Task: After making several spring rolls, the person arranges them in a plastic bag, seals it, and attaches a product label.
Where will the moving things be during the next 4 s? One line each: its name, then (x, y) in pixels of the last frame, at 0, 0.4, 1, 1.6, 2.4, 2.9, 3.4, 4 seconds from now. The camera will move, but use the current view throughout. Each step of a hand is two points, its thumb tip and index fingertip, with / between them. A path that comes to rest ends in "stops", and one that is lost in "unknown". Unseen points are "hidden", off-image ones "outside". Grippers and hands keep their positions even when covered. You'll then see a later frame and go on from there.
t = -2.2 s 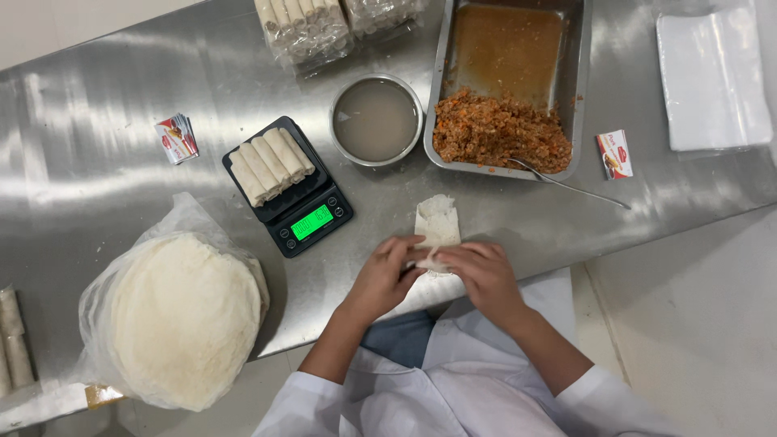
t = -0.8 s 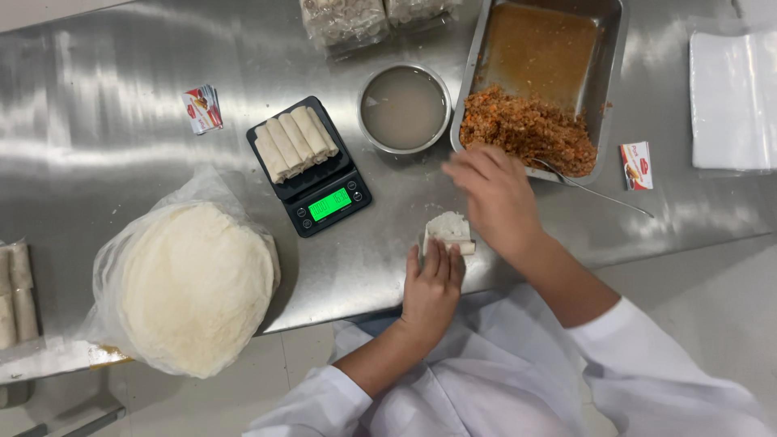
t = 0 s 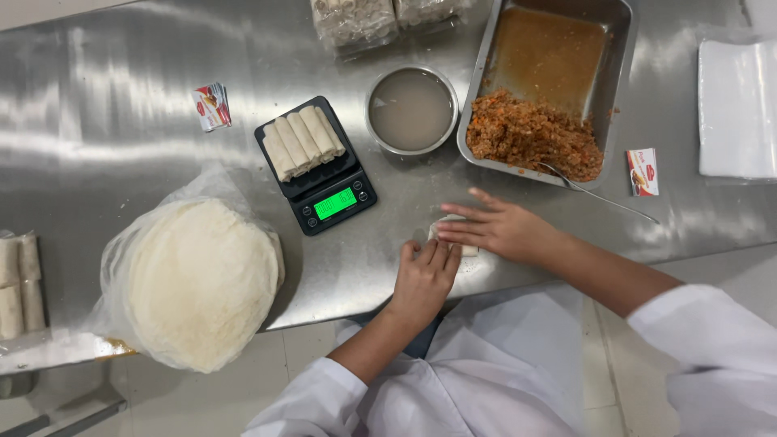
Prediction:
spring roll: (455, 244) (453, 242) (455, 239) (454, 234) (443, 217) (269, 142) stops
thin bunch of round wrappers: (200, 284) (200, 284) (200, 284) (200, 284) (200, 284) (200, 284) (192, 287) (448, 249)
left hand: (449, 254)/(458, 245) (446, 255)/(457, 246) (444, 254)/(452, 245) (439, 242)/(451, 231) (431, 225)/(429, 220) (296, 150)/(278, 157) (262, 271)/(222, 258) (423, 317)/(404, 299)
right hand: (486, 227)/(439, 236) (498, 222)/(443, 223) (468, 258)/(456, 251) (467, 240)/(456, 229) (475, 232)/(478, 199) (474, 238)/(475, 219) (473, 239)/(468, 224) (510, 245)/(518, 209)

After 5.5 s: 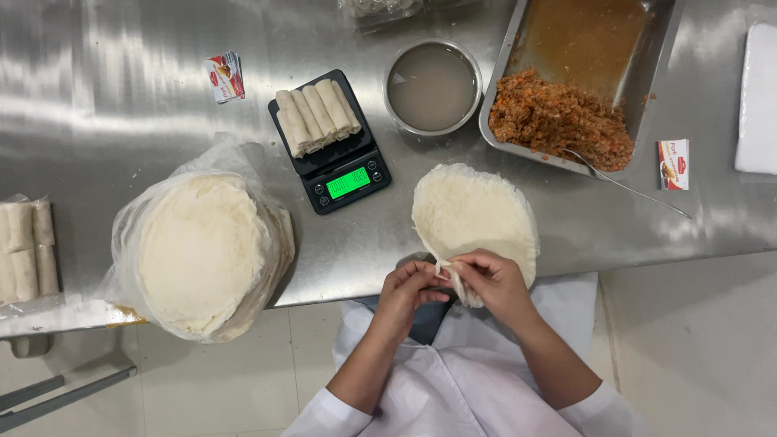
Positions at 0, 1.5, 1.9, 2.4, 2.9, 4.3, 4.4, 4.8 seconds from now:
spring roll wrapper / spring roll: (475, 231) (469, 230) (471, 267) (468, 286) (455, 288) (456, 224) stops
thin bunch of round wrappers: (475, 228) (470, 214) (482, 211) (491, 220) (460, 226) (219, 257) stops
left hand: (435, 268)/(441, 269) (414, 261)/(416, 241) (418, 261)/(425, 234) (431, 259)/(441, 245) (408, 246)/(420, 229) (454, 209)/(428, 178) (473, 219)/(467, 183) (471, 218)/(461, 183)
right hand: (456, 264)/(450, 262) (443, 260)/(427, 251) (461, 229)/(445, 223) (453, 248)/(454, 236) (478, 231)/(463, 224) (490, 273)/(483, 258) (475, 308)/(461, 295) (637, 181)/(608, 175)

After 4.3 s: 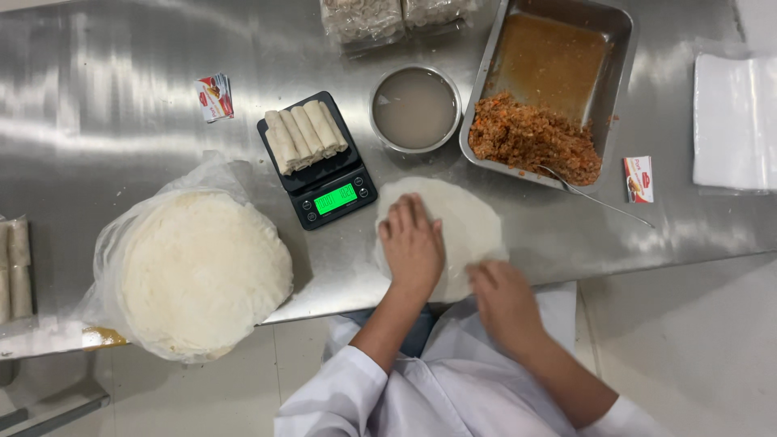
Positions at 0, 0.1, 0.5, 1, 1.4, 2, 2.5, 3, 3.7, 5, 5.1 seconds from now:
metal fork: (594, 199) (594, 199) (593, 193) (594, 142) (560, 175) (516, 260) (506, 274) (569, 179) (577, 183) (571, 185) (571, 185)
left hand: (440, 224)/(414, 193) (457, 232)/(452, 198) (456, 232)/(446, 199) (475, 241)/(446, 198) (454, 327)/(463, 332) (456, 290)/(461, 301) (445, 294)/(451, 298) (451, 299)/(458, 291) (446, 299)/(453, 294) (390, 280)/(393, 268) (392, 277)/(398, 264)
right hand: (475, 285)/(468, 270) (461, 320)/(447, 307) (607, 196)/(581, 191) (635, 156)/(605, 151) (575, 178)/(565, 178) (522, 275)/(526, 262) (517, 278)/(515, 276) (611, 192)/(580, 187) (596, 190)/(587, 187) (440, 263)/(427, 257) (438, 263)/(421, 261)

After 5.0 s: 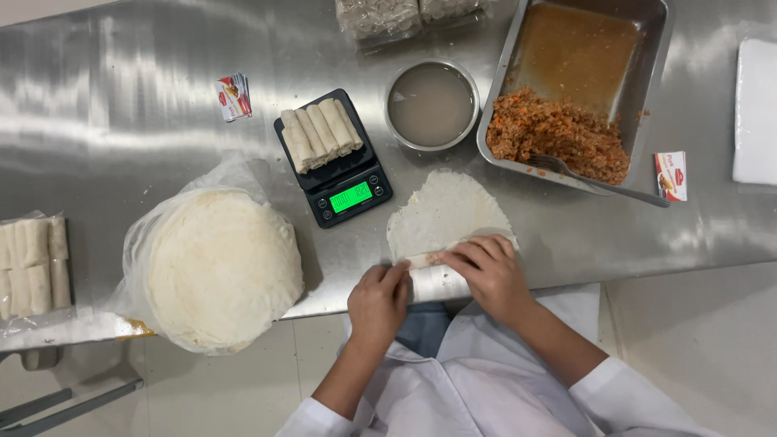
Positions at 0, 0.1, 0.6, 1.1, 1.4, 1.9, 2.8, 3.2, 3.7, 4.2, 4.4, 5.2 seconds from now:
spring roll wrapper / spring roll: (450, 228) (450, 227) (466, 226) (448, 222) (447, 226) (444, 220) (446, 234) (448, 238) (448, 244) (451, 245) (452, 248) (455, 237)
left hand: (404, 278)/(407, 266) (406, 275)/(412, 262) (443, 264)/(463, 252) (424, 230)/(436, 219) (430, 254)/(441, 216) (436, 251)/(434, 244) (450, 259)/(451, 253) (447, 270)/(455, 251) (448, 265)/(456, 256) (451, 259)/(458, 252) (452, 264)/(457, 254) (454, 256)/(461, 246)
right hand: (455, 261)/(441, 256) (452, 261)/(435, 259) (503, 255)/(498, 240) (460, 265)/(452, 261) (462, 265)/(457, 270) (462, 243)/(459, 240) (454, 248)/(458, 248) (467, 205)/(468, 209) (464, 160)/(442, 139) (458, 236)/(434, 224) (460, 225)/(429, 211) (476, 265)/(463, 250)

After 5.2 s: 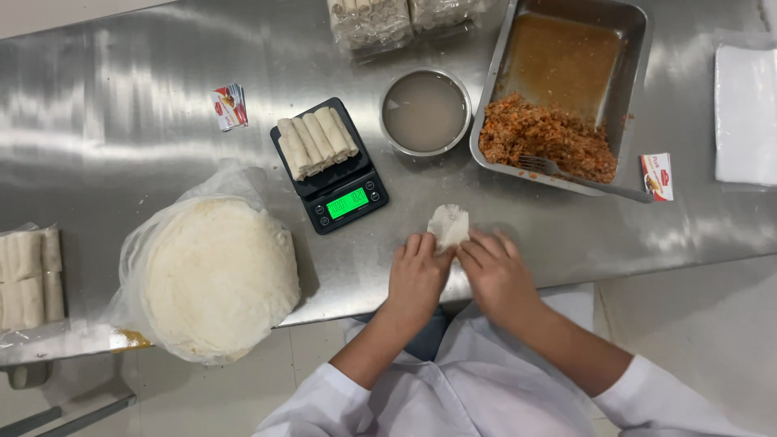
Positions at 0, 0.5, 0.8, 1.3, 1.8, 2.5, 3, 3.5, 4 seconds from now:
spring roll wrapper / spring roll: (449, 240) (445, 238) (445, 236) (440, 223) (445, 209) (392, 206) (303, 135) stops
thin bunch of round wrappers: (221, 279) (221, 279) (221, 279) (221, 279) (221, 279) (221, 279) (212, 277) (459, 250) (466, 241)
left hand: (449, 259)/(455, 249) (432, 237)/(435, 238) (430, 245)/(433, 234) (431, 234)/(435, 228) (420, 216)/(432, 209) (392, 244)/(372, 224) (283, 301)/(274, 271) (392, 272)/(407, 261) (429, 283)/(428, 280)
right hand: (470, 268)/(457, 253) (456, 236)/(454, 236) (467, 242)/(448, 232) (466, 231)/(446, 219) (465, 205)/(452, 200) (395, 211)/(399, 169) (319, 168)/(322, 147) (534, 206)/(481, 191) (436, 302)/(440, 286)

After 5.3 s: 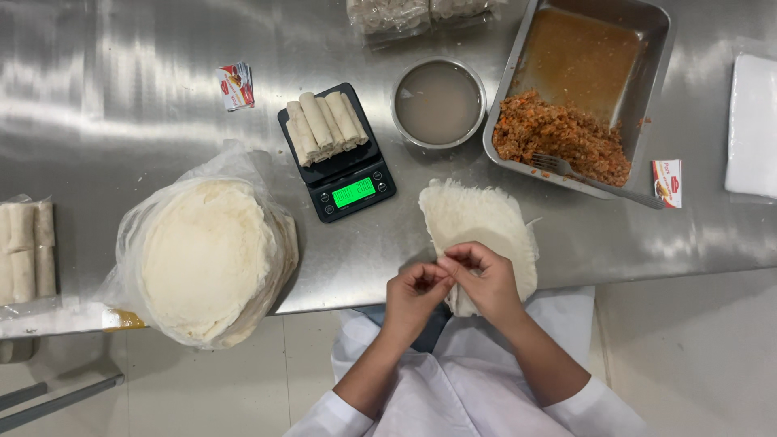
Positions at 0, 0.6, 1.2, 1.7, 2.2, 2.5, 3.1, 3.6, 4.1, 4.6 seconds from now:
left hand: (457, 280)/(450, 273) (443, 267)/(442, 262) (440, 270)/(440, 263) (440, 272)/(441, 268) (430, 271)/(434, 271) (440, 269)/(428, 251) (430, 265)/(430, 254) (433, 267)/(422, 243) (428, 272)/(432, 239) (437, 272)/(444, 238)
right hand: (442, 261)/(443, 253) (445, 263)/(441, 264) (443, 270)/(440, 271) (442, 266)/(445, 252) (458, 258)/(453, 258) (435, 263)/(433, 261) (433, 265)/(444, 244) (451, 256)/(449, 266) (440, 266)/(451, 256) (455, 270)/(460, 252)

